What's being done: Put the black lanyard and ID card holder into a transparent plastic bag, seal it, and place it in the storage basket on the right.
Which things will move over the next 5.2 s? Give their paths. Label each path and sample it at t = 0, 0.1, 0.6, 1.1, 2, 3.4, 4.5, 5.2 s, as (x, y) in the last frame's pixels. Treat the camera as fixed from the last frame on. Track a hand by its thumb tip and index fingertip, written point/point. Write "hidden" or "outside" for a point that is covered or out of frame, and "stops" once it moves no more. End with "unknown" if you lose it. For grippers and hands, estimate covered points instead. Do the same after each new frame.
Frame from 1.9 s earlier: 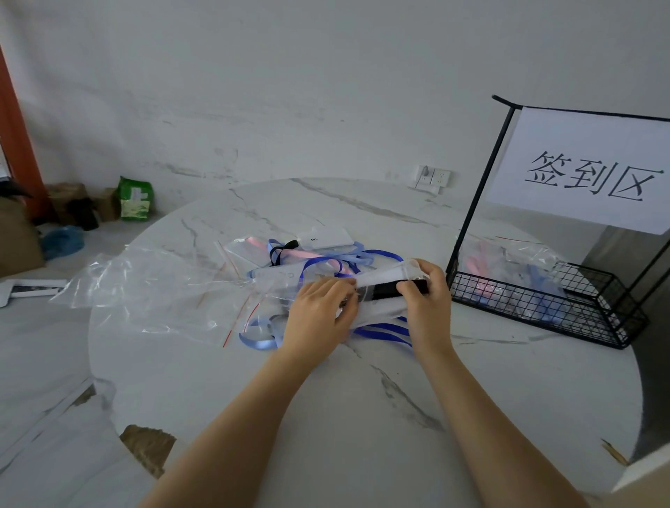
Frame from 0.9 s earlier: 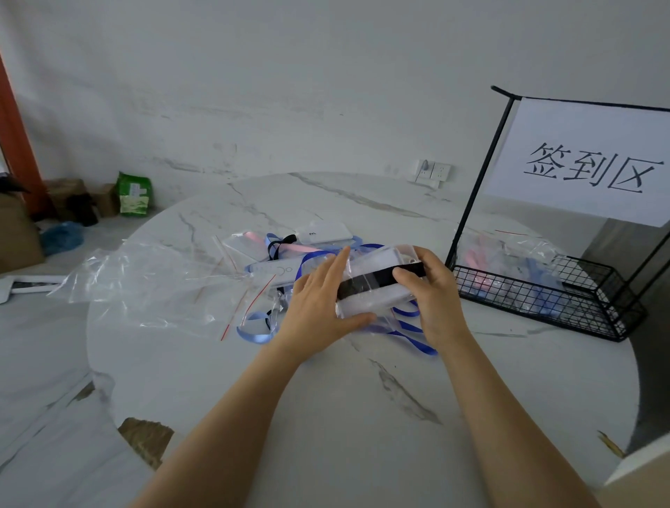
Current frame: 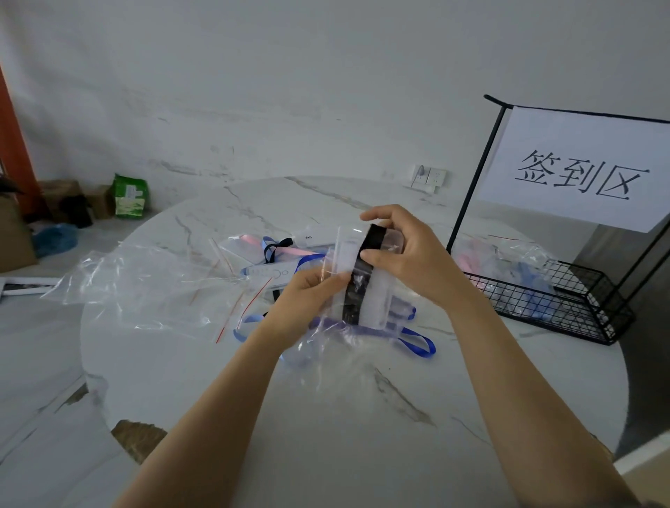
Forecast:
ID card holder with black lanyard: (363, 277) (359, 280) (344, 325) (359, 302) (358, 356) (363, 370) (367, 378) (365, 390)
transparent zip bag: (343, 312) (345, 314) (343, 309) (358, 278) (354, 336) (358, 349) (359, 357) (358, 368)
left hand: (358, 269)/(358, 289) (341, 265)/(358, 276) (311, 249)/(340, 248) (314, 227)/(346, 236) (324, 269)/(342, 277) (329, 274)/(346, 279) (345, 272)/(355, 283) (359, 294)/(361, 299)
right hand: (360, 249)/(359, 217) (356, 253)/(360, 228) (371, 232)/(367, 214) (411, 242)/(400, 245) (393, 279)/(387, 280) (390, 287)/(385, 294) (375, 295)/(374, 294) (368, 300)/(364, 298)

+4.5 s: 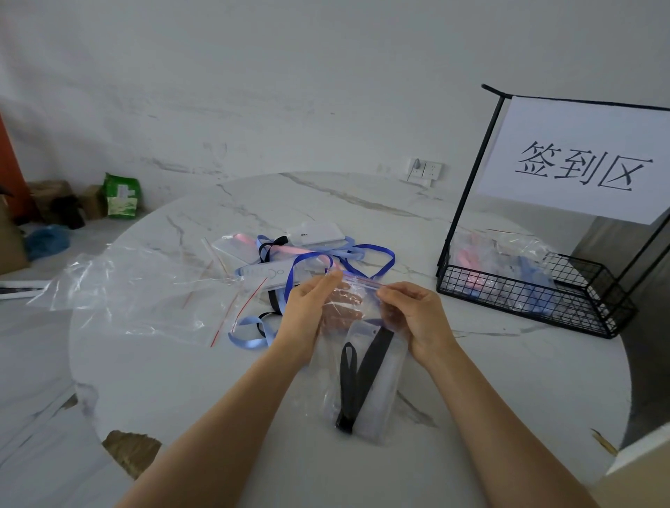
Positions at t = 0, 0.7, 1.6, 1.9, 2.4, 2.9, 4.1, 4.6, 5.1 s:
ID card holder with black lanyard: (366, 380) (365, 393) (366, 393) (366, 393) (369, 396) (380, 372) (558, 269) (561, 254) (536, 277)
transparent zip bag: (358, 358) (358, 370) (358, 372) (359, 373) (361, 373) (374, 347) (553, 263) (555, 251) (530, 267)
left hand: (342, 271)/(352, 282) (357, 294)/(359, 298) (343, 295)/(346, 300) (343, 295)/(346, 297) (335, 290)/(340, 293) (353, 294)/(368, 286) (350, 319)/(342, 307) (353, 312)/(340, 288) (360, 316)/(341, 285)
right hand: (373, 295)/(372, 293) (366, 299)/(362, 298) (367, 302)/(364, 301) (365, 303)/(359, 303) (371, 302)/(367, 303) (396, 281)/(393, 283) (571, 260)/(580, 258) (567, 236)/(571, 230) (534, 263)/(532, 258)

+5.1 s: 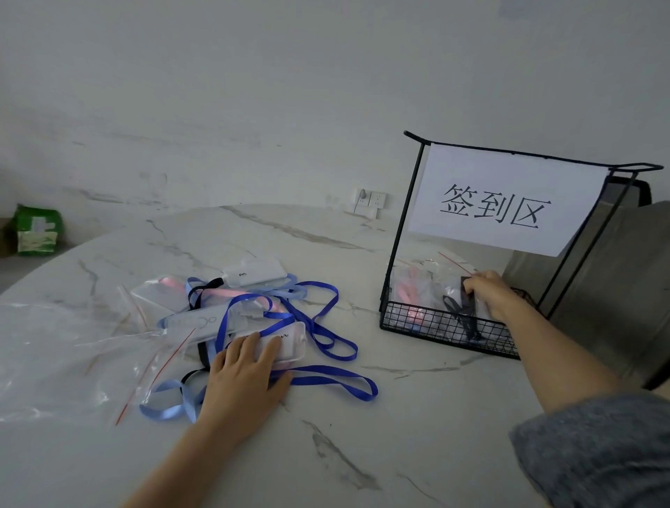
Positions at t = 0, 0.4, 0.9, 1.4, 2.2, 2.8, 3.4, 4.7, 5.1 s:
ID card holder with black lanyard: (274, 345) (274, 345) (274, 345) (272, 344) (358, 252) outside (361, 224) (166, 300) (283, 330)
left hand: (296, 367)/(279, 330) (292, 362)/(280, 328) (251, 342)/(248, 334) (235, 343)/(235, 330) (233, 344)/(245, 349) (258, 355)/(256, 338) (231, 264)/(259, 267) (156, 282)/(149, 317) (251, 274)/(252, 295)
right hand: (467, 293)/(465, 288) (453, 294)/(472, 274) (352, 306)/(348, 301) (298, 344)/(306, 342) (394, 252)/(387, 253) outside (408, 181)/(419, 201) (398, 301)/(410, 348) (299, 312)/(281, 292)

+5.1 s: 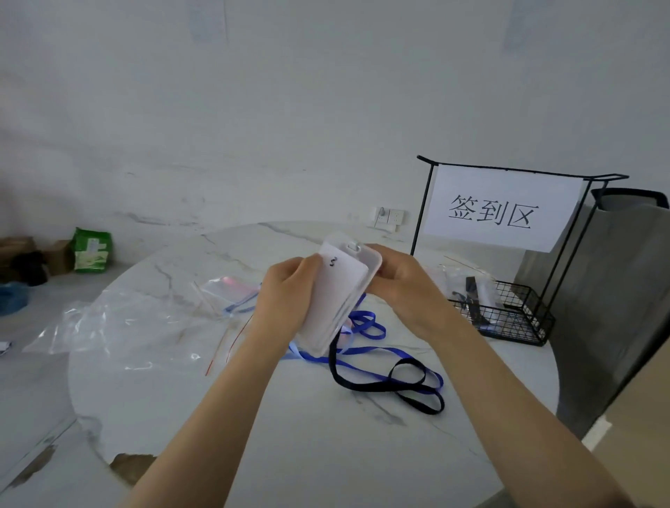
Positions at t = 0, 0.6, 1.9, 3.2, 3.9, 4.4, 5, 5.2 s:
ID card holder with black lanyard: (335, 295) (298, 275) (266, 294) (336, 350) (291, 306) (258, 286) (243, 289) (248, 295)
left hand: (315, 256)/(316, 269) (289, 268)/(300, 275) (252, 296)/(255, 291) (333, 330)/(338, 329) (297, 289)/(326, 287) (254, 288)/(263, 294) (235, 288)/(250, 292) (242, 288)/(246, 296)
right hand: (347, 281)/(338, 264) (330, 283)/(317, 295) (314, 368)/(330, 395) (405, 278)/(387, 275) (376, 291)/(361, 304) (322, 334)/(314, 337) (315, 342)/(313, 342) (310, 351)/(306, 348)

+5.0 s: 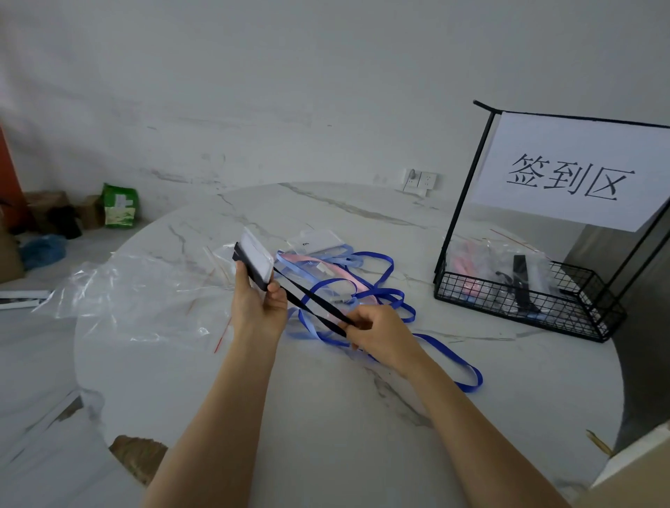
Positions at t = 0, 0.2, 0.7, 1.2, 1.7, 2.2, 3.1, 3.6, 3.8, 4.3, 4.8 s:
ID card holder with black lanyard: (255, 260) (261, 266) (310, 276) (359, 315) (359, 324) (370, 316) (365, 318) (380, 304) (390, 325) (408, 302) (396, 309)
transparent zip bag: (195, 311) (195, 311) (195, 311) (195, 311) (195, 311) (195, 311) (191, 308) (295, 275) (327, 274) (330, 294) (326, 292)
left hand: (247, 257)/(264, 262) (255, 258)/(259, 268) (306, 265)/(294, 276) (360, 302)/(356, 301) (339, 277)/(334, 316) (305, 264)/(307, 280) (202, 297)/(199, 296) (279, 253)/(274, 257) (324, 280)/(319, 289) (359, 313)/(351, 282) (314, 280)/(314, 294)
right hand: (335, 323)/(333, 323) (330, 333)/(325, 329) (332, 350)/(331, 358) (374, 296)/(389, 253) (376, 314)/(369, 289) (386, 310)/(391, 290) (382, 312)/(385, 292) (388, 292)/(390, 263) (403, 314)/(379, 265) (418, 307)/(400, 291) (409, 305)/(386, 272)

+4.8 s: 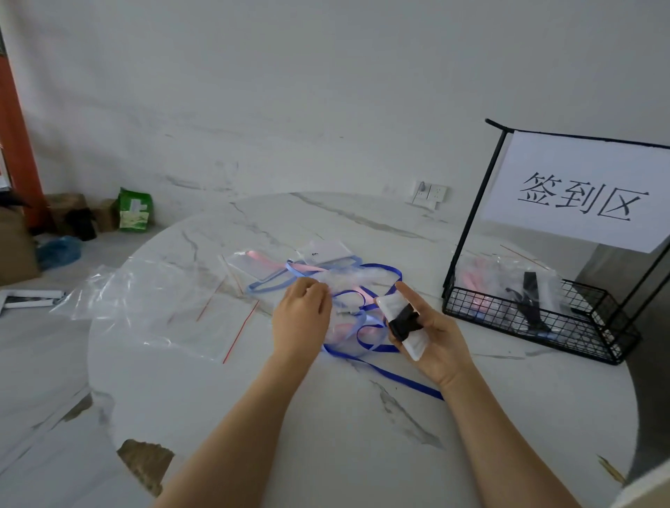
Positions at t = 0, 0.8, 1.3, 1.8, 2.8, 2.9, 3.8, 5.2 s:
ID card holder with black lanyard: (404, 324) (383, 345) (378, 351) (371, 361) (389, 320) (385, 314) (377, 309) (359, 341)
transparent zip bag: (335, 304) (324, 304) (325, 305) (331, 310) (327, 316) (330, 318) (343, 352) (356, 334)
left hand: (323, 291)/(322, 304) (356, 311)/(352, 325) (365, 312)/(357, 324) (304, 287)/(307, 302) (350, 307)/(343, 334) (363, 317)/(355, 340) (368, 329)/(355, 328) (346, 287)/(364, 290)
right hand: (418, 320)/(394, 286) (391, 338)/(366, 301) (390, 343)/(356, 318) (384, 349)/(353, 321) (408, 309)/(419, 292) (406, 309)/(422, 291) (383, 308)/(397, 285) (391, 296)/(385, 291)

